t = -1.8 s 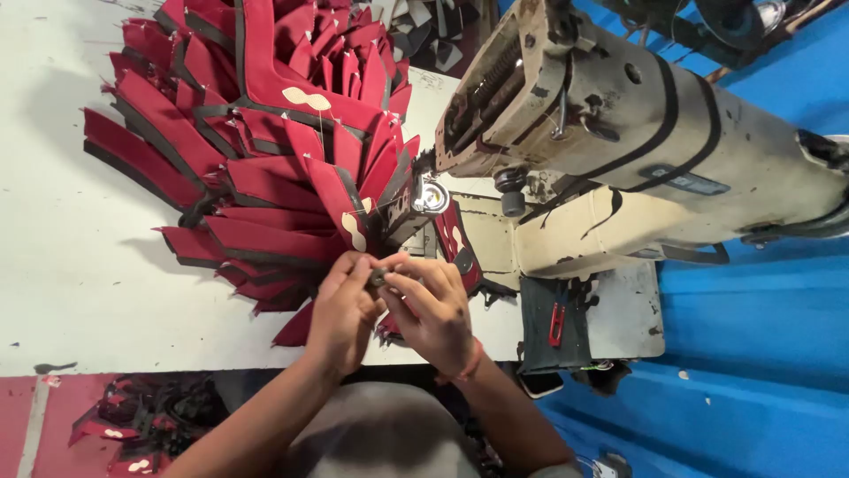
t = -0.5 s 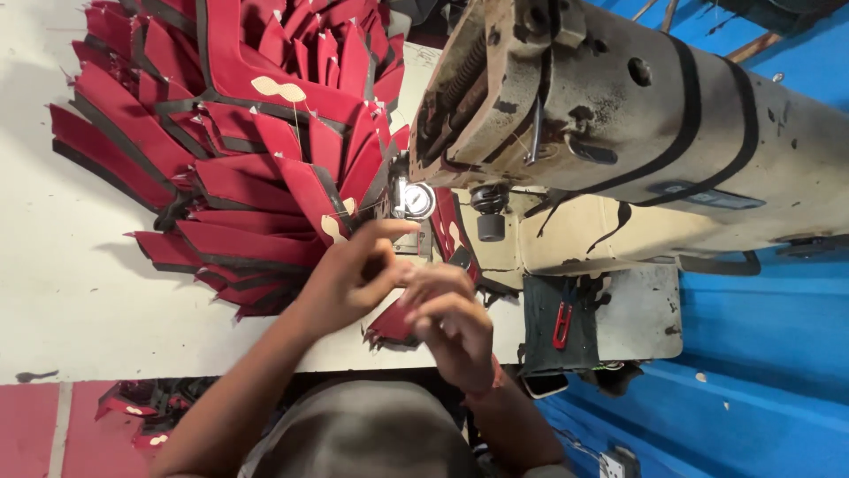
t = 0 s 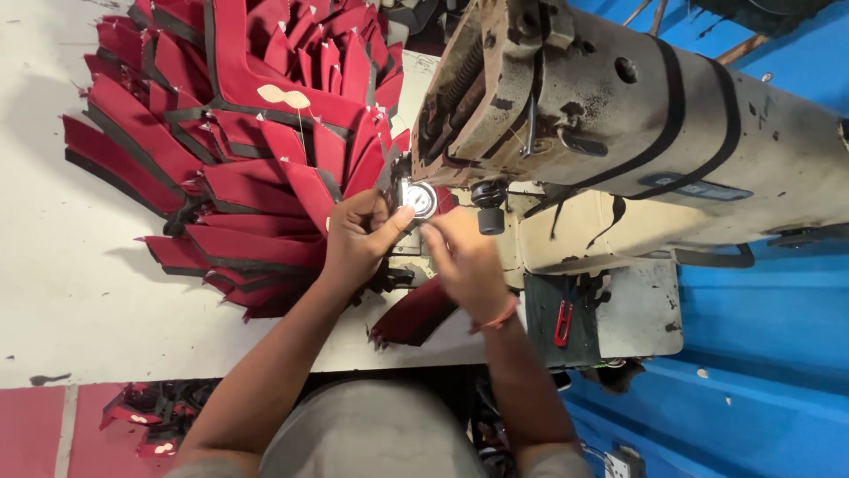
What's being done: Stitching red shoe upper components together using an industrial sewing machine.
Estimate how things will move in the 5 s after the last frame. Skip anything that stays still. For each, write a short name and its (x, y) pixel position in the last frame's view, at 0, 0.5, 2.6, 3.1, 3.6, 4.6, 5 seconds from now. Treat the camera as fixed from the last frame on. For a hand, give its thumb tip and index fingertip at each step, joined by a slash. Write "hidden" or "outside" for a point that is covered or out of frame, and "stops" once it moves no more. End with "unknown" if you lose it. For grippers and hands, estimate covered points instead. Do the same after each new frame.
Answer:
metal bobbin cover plate: (461, 258) (461, 258) (461, 258) (461, 258) (456, 242) (443, 203) (436, 202)
red shoe upper with black trim: (318, 206) (318, 206) (318, 206) (318, 206) (318, 206) (318, 206) (354, 251)
left hand: (410, 214)/(373, 229) (429, 264)/(407, 262) (403, 225)/(388, 231) (410, 268)/(404, 242) (394, 244)/(394, 218) (347, 268)/(320, 240) (364, 281)/(340, 248)
right hand: (425, 228)/(428, 225) (419, 309)/(433, 261) (826, 254)/(829, 214) (455, 258)/(468, 239) (399, 259)/(406, 252) (463, 196)/(461, 193) (454, 190)/(447, 183)

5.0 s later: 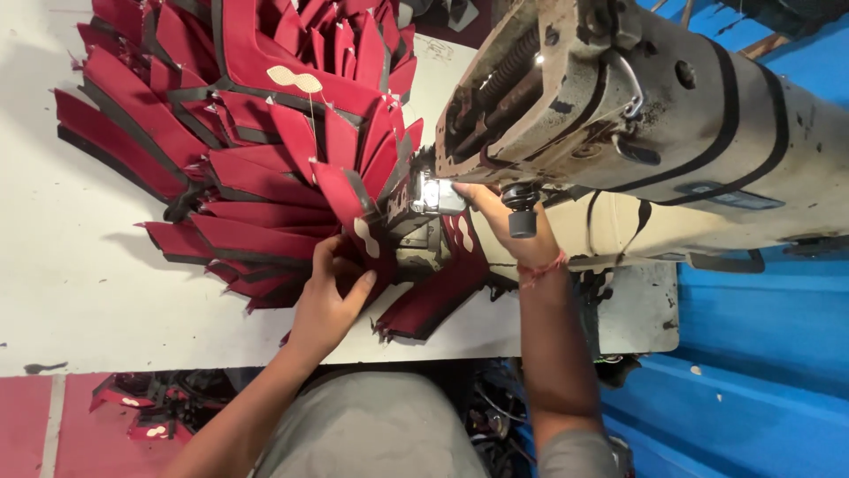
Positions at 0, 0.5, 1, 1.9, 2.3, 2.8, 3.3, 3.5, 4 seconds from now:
red shoe upper with black trim: (370, 250) (351, 276) (403, 241) (394, 217) (395, 248) (385, 249) (375, 246) stops
left hand: (369, 276)/(344, 241) (345, 270)/(343, 245) (391, 227)/(396, 212) (381, 162)/(388, 160) (395, 180)/(406, 160) (398, 205)/(414, 170) (394, 205)/(412, 177) (393, 199)/(409, 165) (386, 219)/(404, 174)
right hand: (466, 185)/(457, 177) (410, 221)/(411, 206) (429, 226)/(432, 209) (428, 205)/(433, 186) (429, 202)/(435, 182) (430, 206)/(435, 197) (429, 204)/(434, 199) (428, 203)/(431, 197) (430, 201)/(433, 191)

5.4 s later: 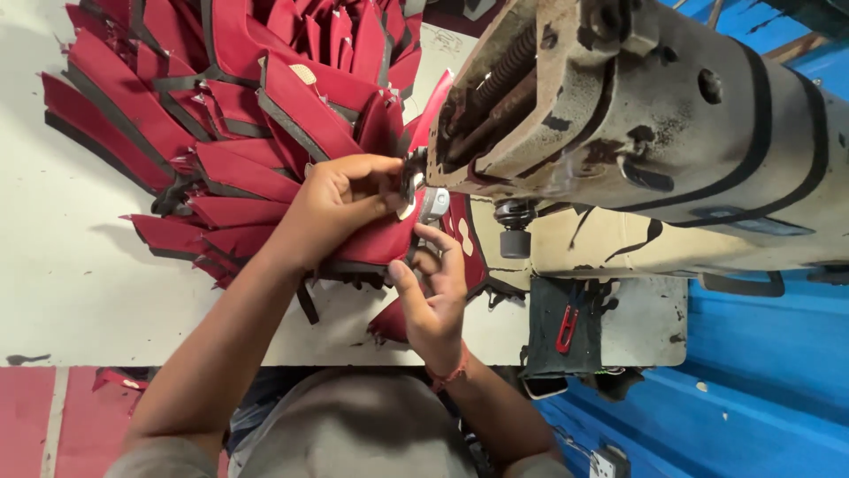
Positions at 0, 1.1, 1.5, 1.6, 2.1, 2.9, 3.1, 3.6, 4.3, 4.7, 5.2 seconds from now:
red shoe upper with black trim: (382, 239) (422, 211) (426, 212) (426, 216) (420, 219) (429, 214) (420, 200) (413, 195) (404, 181) (403, 176) (398, 208)
left hand: (392, 196)/(403, 166) (390, 185)/(376, 170) (386, 202)/(373, 174) (378, 194)/(366, 153) (380, 166)/(390, 156) (360, 161)/(384, 172) (347, 170)/(370, 189) (373, 209)/(387, 203) (398, 225)/(396, 202) (395, 207)/(398, 188) (391, 189)/(402, 177)
right hand: (397, 267)/(416, 229) (396, 279)/(406, 242) (406, 278)/(410, 248) (405, 280)/(409, 251) (389, 275)/(396, 248) (420, 267)/(418, 252) (490, 247)/(498, 229) (351, 295)/(355, 260) (441, 287)/(447, 246) (415, 285)/(426, 241) (381, 279)/(408, 231)

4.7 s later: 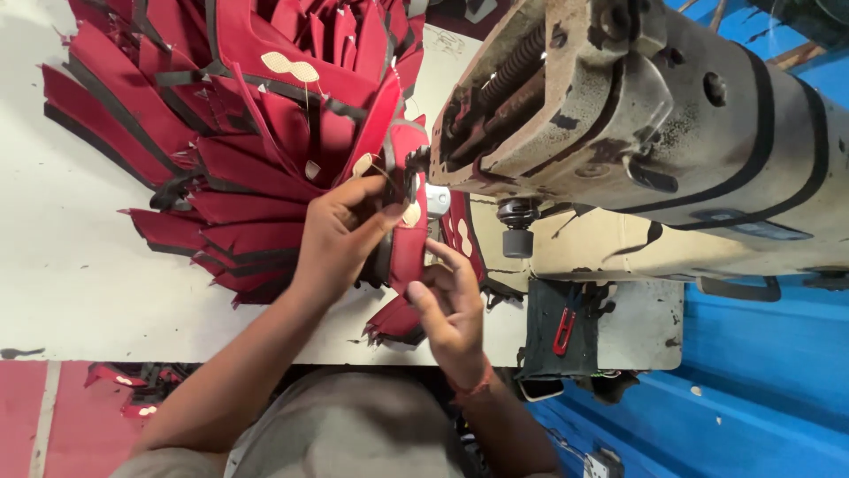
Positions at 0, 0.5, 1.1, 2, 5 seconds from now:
red shoe upper with black trim: (405, 179) (399, 211) (405, 192) (417, 190) (358, 178)
left hand: (397, 210)/(399, 191) (392, 192)/(404, 180) (387, 194)/(380, 178) (366, 187)/(397, 167) (344, 198)/(329, 168)
right hand: (414, 288)/(427, 244) (381, 282)/(409, 234) (447, 257)/(442, 221) (466, 213)/(476, 197) (766, 293)/(796, 295)

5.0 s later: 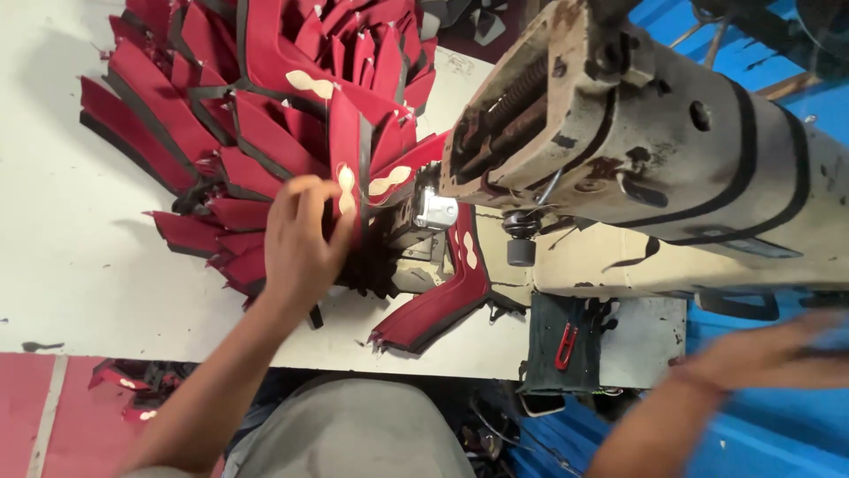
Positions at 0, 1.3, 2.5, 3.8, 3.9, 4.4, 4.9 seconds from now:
red shoe upper with black trim: (365, 193) (335, 157) stops
red shoe upper with black trim: (458, 289) (426, 287) (361, 263) (400, 267) (397, 265) (382, 249) (412, 243)
left hand: (350, 212)/(337, 183) (376, 249)/(385, 232) (370, 236)/(392, 207) (401, 236)/(395, 215) (399, 231)/(396, 208) (392, 217)/(400, 195) (390, 214)/(380, 203)
right hand: (766, 317)/(799, 320) (454, 300)/(464, 268) (367, 286)/(385, 251) (437, 275)/(438, 245) (428, 276)/(432, 245) (399, 279)/(413, 242) (440, 270)/(443, 248)

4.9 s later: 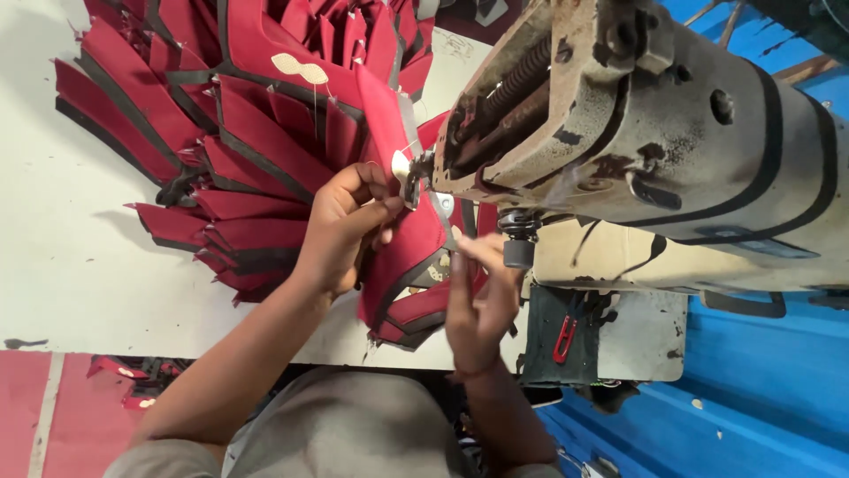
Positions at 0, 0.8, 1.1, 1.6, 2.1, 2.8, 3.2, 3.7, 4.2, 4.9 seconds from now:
red shoe upper with black trim: (419, 232) (431, 222) (428, 225) (438, 219) (423, 206) (409, 198) (412, 193) (403, 212) (411, 196) (415, 201)
left hand: (396, 203)/(385, 191) (383, 189)/(377, 157) (381, 175)/(388, 130) (349, 148)/(381, 158) (383, 215)/(398, 204) (398, 232)/(393, 215) (405, 221)/(394, 208) (392, 197)/(398, 183) (390, 204)/(370, 200) (399, 239)/(376, 209)
right hand: (448, 260)/(452, 238) (412, 280)/(415, 252) (402, 279)/(409, 250) (459, 261)/(459, 242) (390, 294)/(389, 262) (418, 294)/(422, 263) (430, 281)/(438, 242) (387, 282)/(417, 234) (454, 257)/(449, 223) (473, 231)/(466, 212)

